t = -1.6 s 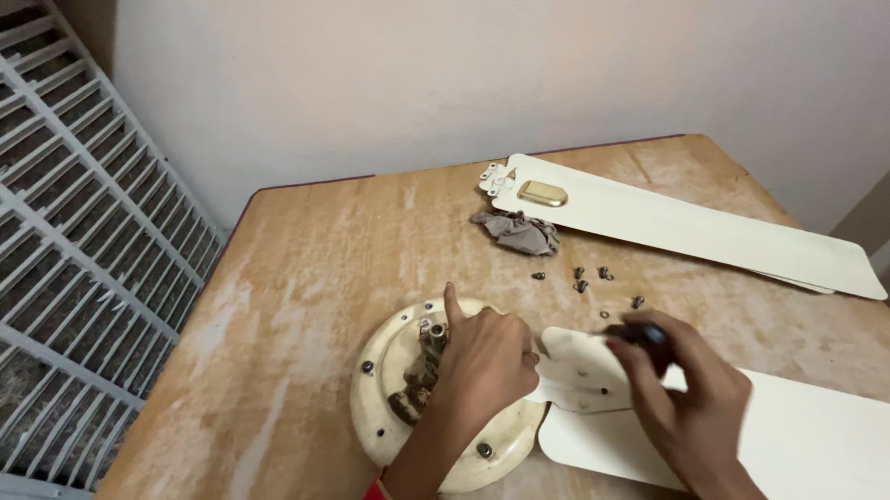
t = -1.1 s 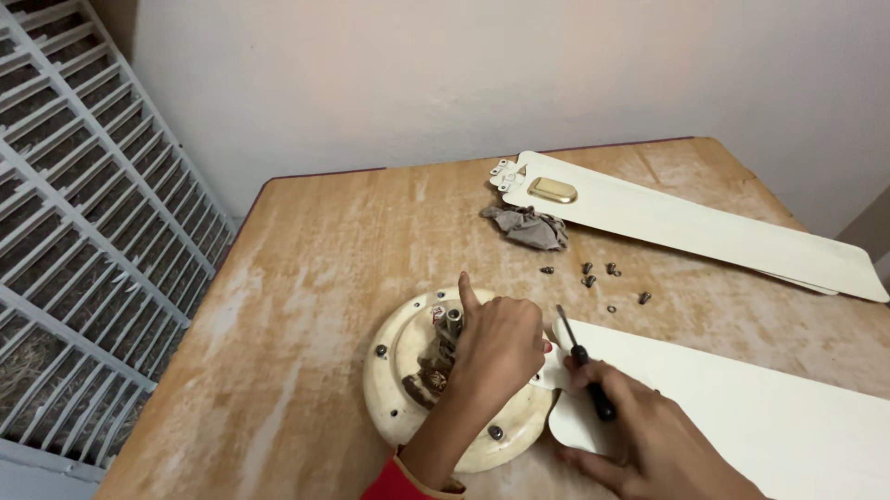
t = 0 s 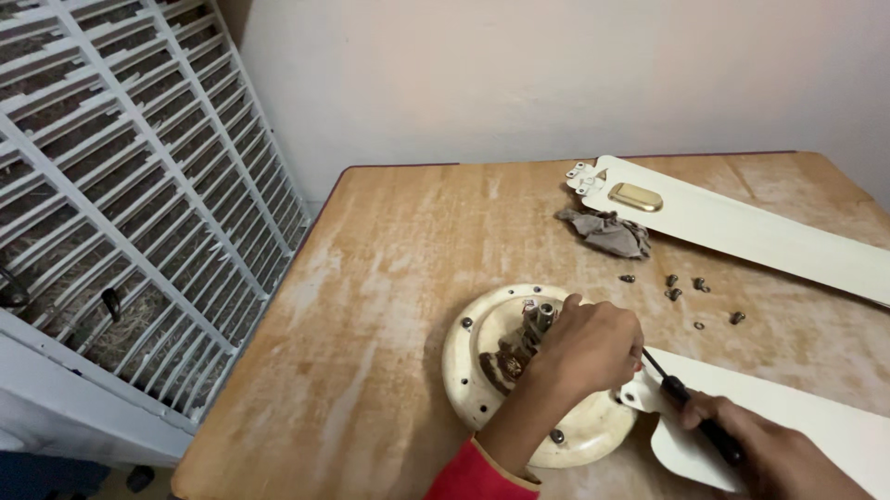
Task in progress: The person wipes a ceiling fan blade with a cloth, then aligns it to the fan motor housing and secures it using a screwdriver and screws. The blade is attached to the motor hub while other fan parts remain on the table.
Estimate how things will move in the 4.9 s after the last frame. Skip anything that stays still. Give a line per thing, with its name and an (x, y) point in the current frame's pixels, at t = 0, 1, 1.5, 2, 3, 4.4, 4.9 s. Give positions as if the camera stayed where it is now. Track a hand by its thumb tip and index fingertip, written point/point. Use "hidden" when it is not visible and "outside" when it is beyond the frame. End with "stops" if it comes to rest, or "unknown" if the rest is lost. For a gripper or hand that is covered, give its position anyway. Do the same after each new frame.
black-handled screwdriver: (679, 392) (786, 375) (708, 332) (701, 333) (674, 320) (689, 313) (688, 311)
cream fan blade: (793, 428) (855, 451) stops
left hand: (631, 365)/(628, 365) (620, 367)/(627, 369) (615, 365)/(626, 372) (614, 359)/(628, 371) (655, 357)/(662, 352) (661, 350)/(662, 346) (653, 343)/(664, 346)
right hand: (701, 474)/(694, 421) (808, 377)/(784, 357) (733, 331)/(727, 310) (719, 327)/(718, 305) (670, 318)/(689, 302) (692, 281)/(742, 278) (711, 283)/(699, 247)

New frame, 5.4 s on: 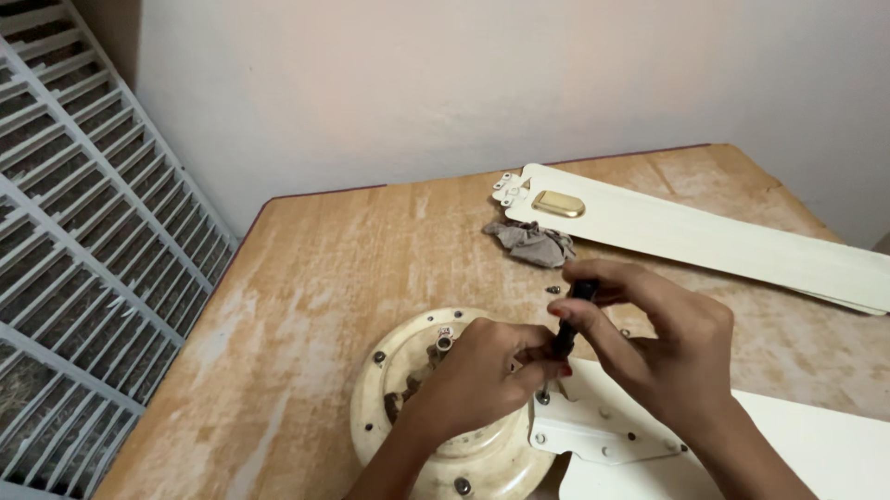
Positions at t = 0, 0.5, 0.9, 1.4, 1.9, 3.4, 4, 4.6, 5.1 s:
right hand: (567, 304)/(572, 272) (579, 298)/(565, 263) (570, 309)/(567, 270) (556, 316)/(568, 276) (586, 310)/(563, 279) (553, 321)/(574, 292) (579, 308)/(567, 278) (563, 309)/(570, 281) (575, 295)/(581, 242)

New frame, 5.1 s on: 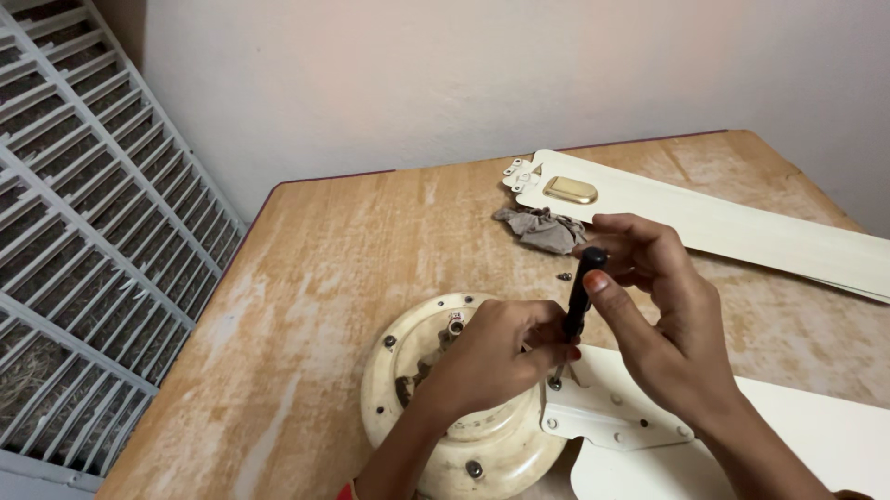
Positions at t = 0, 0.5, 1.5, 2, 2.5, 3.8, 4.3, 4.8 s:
black-handled screwdriver: (577, 308) (579, 310) (575, 312) (571, 317) (573, 326) (583, 329) stops
left hand: (564, 353)/(573, 349) (572, 356)/(571, 329) (577, 359)/(564, 351) (577, 362)/(567, 358) stops
right hand: (591, 279)/(598, 226) (593, 277)/(588, 240) (584, 283)/(583, 245) (572, 293)/(582, 255) (559, 299)/(602, 277) (571, 301)/(610, 282) (603, 293)/(580, 260) (576, 292)/(619, 281)

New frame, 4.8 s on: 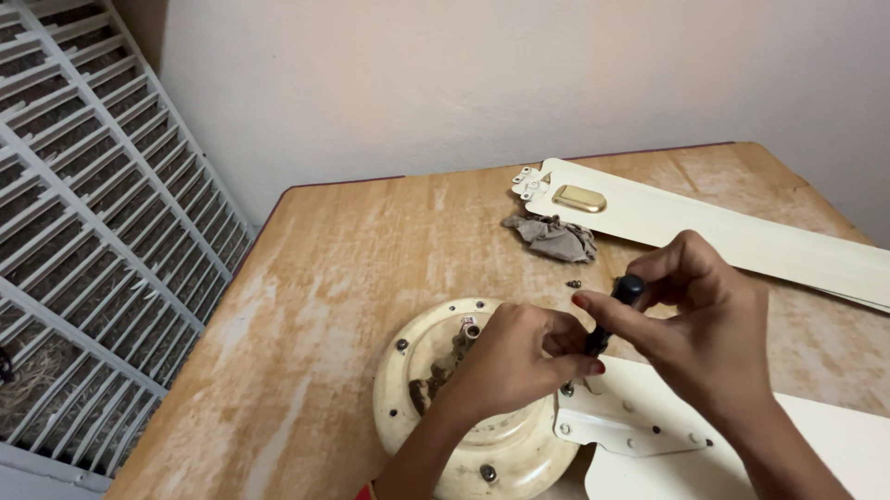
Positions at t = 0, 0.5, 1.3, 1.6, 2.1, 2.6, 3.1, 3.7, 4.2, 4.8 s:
right hand: (593, 299)/(637, 288) (614, 303)/(600, 265) (603, 304)/(599, 266) (617, 304)/(606, 275) (576, 296)/(633, 302) (625, 298)/(600, 273) (615, 298)/(611, 269) (596, 303)/(613, 278) (609, 310)/(592, 281) (577, 307)/(600, 279)

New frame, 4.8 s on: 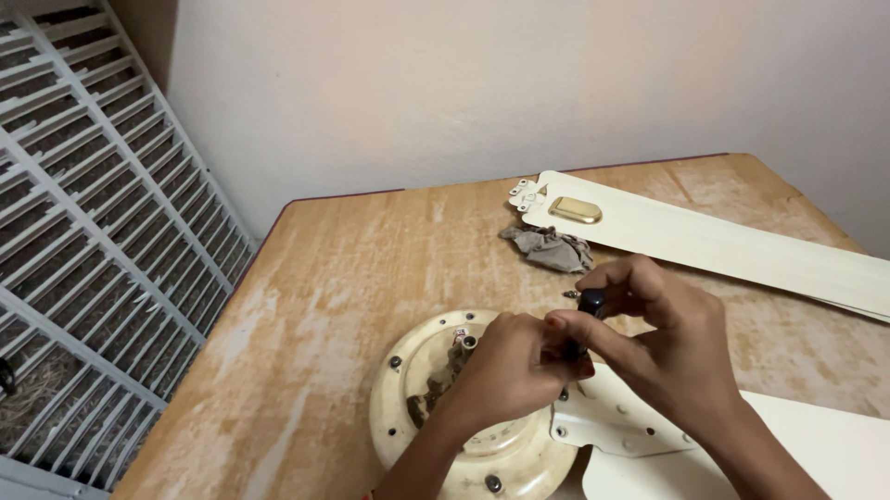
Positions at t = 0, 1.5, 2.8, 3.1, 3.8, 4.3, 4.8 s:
left hand: (581, 372)/(581, 368) (588, 371)/(579, 365) (588, 362)/(579, 359) (587, 360)/(578, 352) (563, 363)/(583, 357) (587, 359)/(578, 349) (556, 366)/(575, 361)
right hand: (567, 319)/(589, 292) (592, 329)/(578, 299) (601, 301)/(593, 277) (582, 303)/(597, 271) (585, 319)/(569, 283) (575, 314)/(589, 267) (553, 322)/(582, 286)

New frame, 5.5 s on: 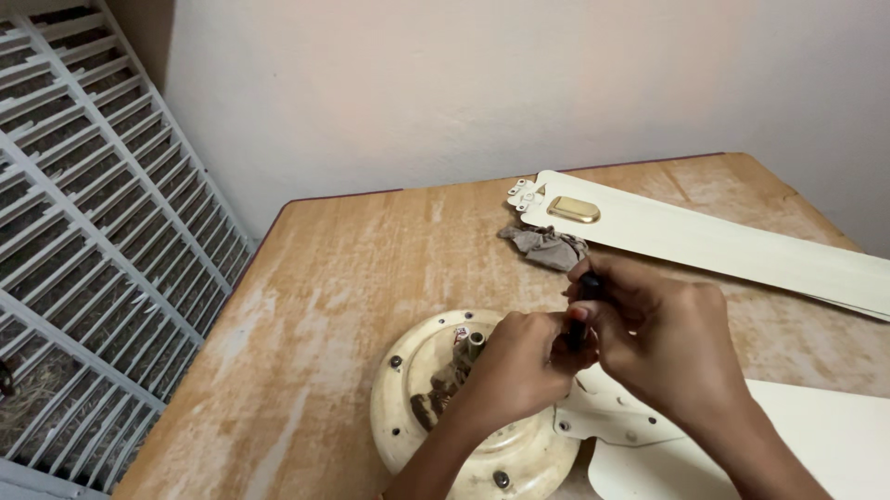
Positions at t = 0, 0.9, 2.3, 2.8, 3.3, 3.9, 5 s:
black-handled screwdriver: (580, 325) (587, 314) (563, 320) (397, 306) (428, 307) (428, 320) (440, 326)
cream fan blade: (790, 436) (790, 436) (727, 421) (761, 421) (745, 422) (730, 412) (735, 412)
left hand: (568, 369)/(566, 363) (565, 364)/(571, 355) (585, 335)/(583, 327) (419, 312)/(435, 317) (440, 313)/(467, 319) (436, 319)/(466, 338) (450, 324)/(475, 341)
right hand: (595, 305)/(580, 270) (584, 313)/(601, 277) (611, 433)/(585, 385) (578, 470)/(590, 379) (621, 469)/(601, 383) (638, 459)/(634, 423) (642, 466)/(622, 427)

